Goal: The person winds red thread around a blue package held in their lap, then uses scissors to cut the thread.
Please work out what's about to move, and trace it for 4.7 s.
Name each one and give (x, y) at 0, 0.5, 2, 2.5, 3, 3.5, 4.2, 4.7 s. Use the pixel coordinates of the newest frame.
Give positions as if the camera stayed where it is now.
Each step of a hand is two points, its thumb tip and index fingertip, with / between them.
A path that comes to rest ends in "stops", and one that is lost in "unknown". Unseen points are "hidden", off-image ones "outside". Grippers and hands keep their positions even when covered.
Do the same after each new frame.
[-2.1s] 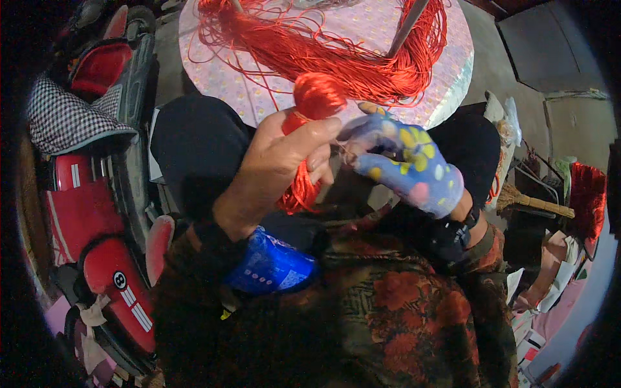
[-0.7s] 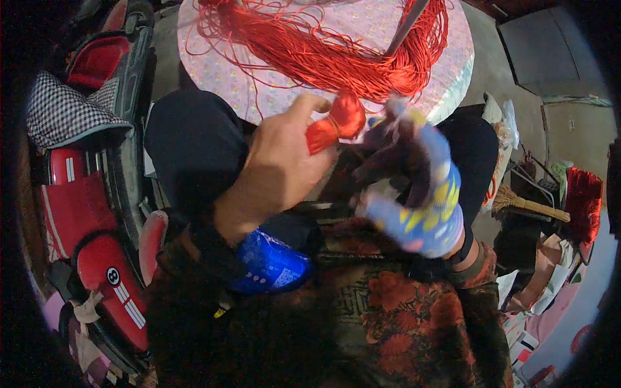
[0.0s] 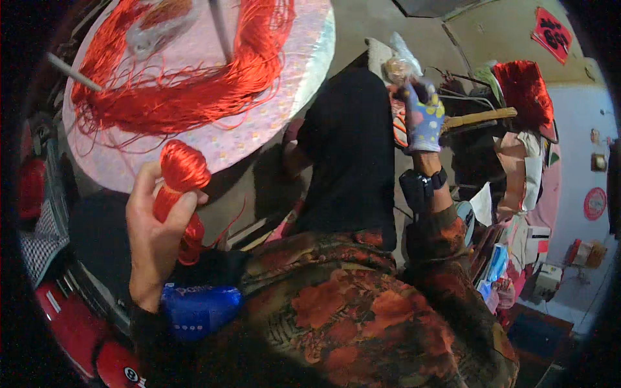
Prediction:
small wound bundle of red thread: (179, 189) (168, 182) (88, 264) (100, 247) (105, 241) (112, 241) (120, 244) (132, 242)
orange-handled scissors: (398, 121) (398, 126) (164, 211) (168, 200) (178, 215) (171, 213) (372, 57) (398, 121)
left hand: (192, 194)/(184, 171) (160, 183)/(160, 155) (63, 264)/(69, 237) (88, 231)/(88, 227) (112, 227)/(101, 218) (99, 224)/(102, 219) (107, 222)/(109, 219) (119, 219)/(126, 200)
right hand: (402, 89)/(403, 83) (402, 120)/(399, 116) (197, 230)/(173, 230) (178, 219)/(182, 233) (206, 238)/(187, 244) (194, 220)/(188, 256) (345, 68)/(355, 52) (399, 120)/(407, 118)

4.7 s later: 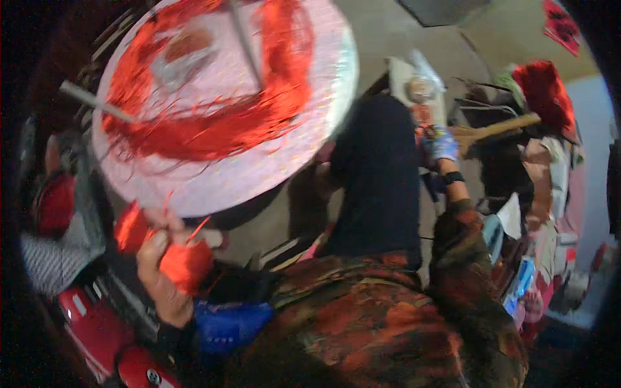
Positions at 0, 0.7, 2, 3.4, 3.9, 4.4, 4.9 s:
small wound bundle of red thread: (170, 254) (126, 278) hidden hidden hidden hidden hidden
blue plastic package: (231, 325) (231, 325) (225, 322) (229, 345) (240, 335) (240, 328) (237, 324)
left hand: (158, 233)/(164, 216) (118, 265)/(130, 253) (231, 360)/(188, 336) (209, 365)/(199, 341) (225, 366)/(211, 339) (226, 361)/(210, 333) (241, 360)/(214, 342)
right hand: (424, 135)/(432, 132) (193, 228)/(175, 222) (261, 326)/(250, 318) (264, 333)/(254, 330) (258, 324)/(246, 320) (253, 316)/(246, 312) (242, 309)/(233, 306)

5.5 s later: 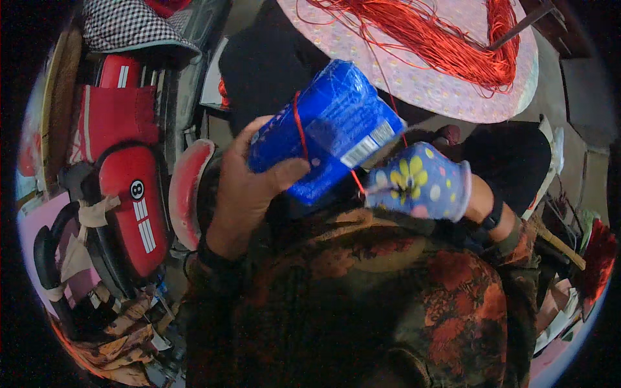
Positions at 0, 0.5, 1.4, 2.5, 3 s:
blue plastic package: (325, 131) (347, 191) (262, 93) (378, 182) (352, 102)
large loose skein of red thread: (432, 44) (431, 36) (429, 29) (456, 10) (482, 17)
left hand: (311, 163)/(290, 126) (322, 224)/(315, 145) (204, 146)/(235, 101) (358, 198)/(363, 144) (343, 132)/(324, 85)
right hand: (381, 207)/(369, 188) (397, 124)/(395, 122) (430, 118)/(423, 115) (410, 153)/(407, 141) (416, 184)/(406, 173)

